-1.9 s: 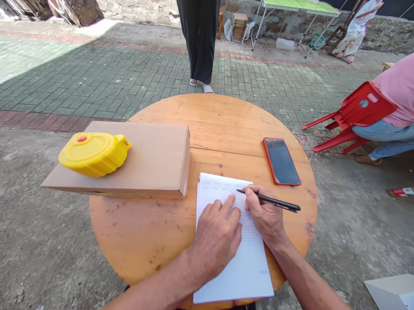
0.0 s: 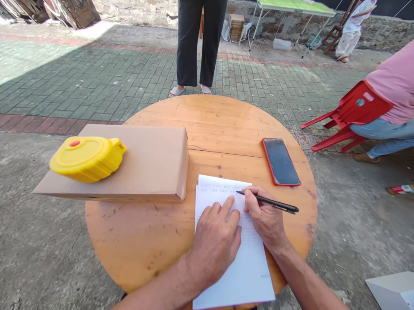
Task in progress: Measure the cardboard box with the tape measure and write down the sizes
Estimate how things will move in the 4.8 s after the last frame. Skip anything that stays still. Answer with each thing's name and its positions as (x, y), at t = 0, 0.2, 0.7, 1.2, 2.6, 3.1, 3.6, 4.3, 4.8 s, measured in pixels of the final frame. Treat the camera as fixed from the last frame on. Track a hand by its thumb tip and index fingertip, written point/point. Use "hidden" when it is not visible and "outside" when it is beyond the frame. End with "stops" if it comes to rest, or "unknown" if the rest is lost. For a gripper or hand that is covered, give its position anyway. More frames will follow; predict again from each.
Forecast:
black pen: (267, 201) (267, 201) (274, 201) (272, 200) (285, 203) (262, 205) (256, 202) stops
left hand: (234, 226)/(237, 221) (234, 225)/(238, 220) (234, 226)/(237, 222) (234, 226)/(237, 222) (234, 225)/(237, 221) (234, 227)/(237, 221) (226, 264)/(233, 251) (50, 234)/(11, 205) (45, 225)/(59, 193)
right hand: (247, 191)/(242, 194) (246, 191)/(242, 195) (250, 190)/(246, 193) (251, 190)/(246, 193) (261, 187)/(256, 188) (263, 198)/(251, 184) (287, 224)/(271, 205) (217, 239)/(215, 212) (178, 207)/(193, 175)

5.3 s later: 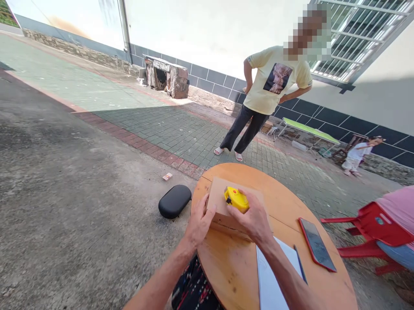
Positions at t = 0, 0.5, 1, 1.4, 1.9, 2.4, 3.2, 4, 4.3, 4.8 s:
yellow tape measure: (237, 200) (308, 264) (305, 280) outside outside (344, 308) (303, 226) (305, 232) (322, 250) outside
brown cardboard box: (233, 211) (238, 232) (230, 225) (244, 232) stops
left hand: (213, 205)/(212, 194) (201, 252)/(198, 227) (201, 237)/(198, 220) outside outside (226, 242)/(220, 234) (218, 194)/(216, 198) (223, 195)/(213, 201) (223, 176)/(216, 183) (257, 201)/(250, 204)
right hand: (232, 205)/(238, 191) (321, 263)/(308, 246) (320, 288)/(300, 268) outside outside outside/(317, 278) (301, 226)/(298, 228) (300, 231)/(297, 237) (322, 251)/(309, 235) outside/(234, 306)

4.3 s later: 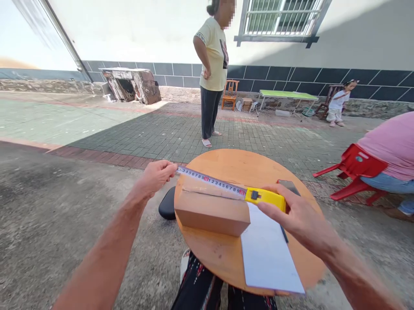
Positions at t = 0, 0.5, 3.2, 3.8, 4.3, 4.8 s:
yellow tape measure: (266, 201) (213, 285) hidden (219, 229) (215, 231) (216, 236)
brown cardboard box: (212, 207) (212, 207) (213, 193) stops
left hand: (178, 167)/(175, 175) (218, 178)/(213, 183) (195, 176)/(196, 171) (189, 198)/(187, 188) (188, 199)/(186, 188) (185, 199)/(179, 186)
right hand: (259, 201)/(260, 192) (213, 281)/(202, 267) unknown

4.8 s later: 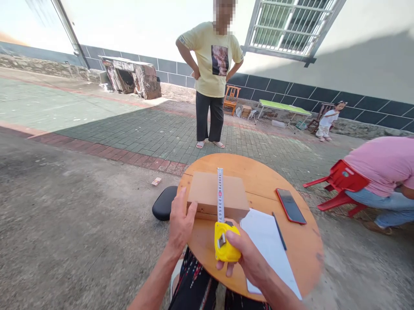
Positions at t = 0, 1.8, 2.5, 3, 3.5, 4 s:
black pen: (279, 231) (279, 231) (332, 285) (352, 289) (378, 294) (309, 235)
yellow tape measure: (227, 242) (220, 183) stops
right hand: (226, 231)/(219, 228) (301, 236)/(300, 243) (337, 285)/(319, 273) unknown

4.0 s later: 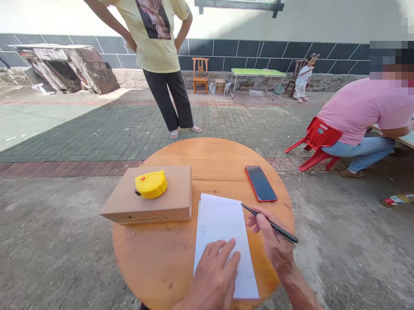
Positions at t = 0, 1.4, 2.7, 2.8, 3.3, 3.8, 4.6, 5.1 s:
black pen: (269, 223) (250, 210) stops
left hand: (226, 268)/(238, 256) (232, 238)/(237, 230) (231, 237)/(237, 226) stops
right hand: (259, 215)/(253, 211) (239, 205)/(237, 210) stops

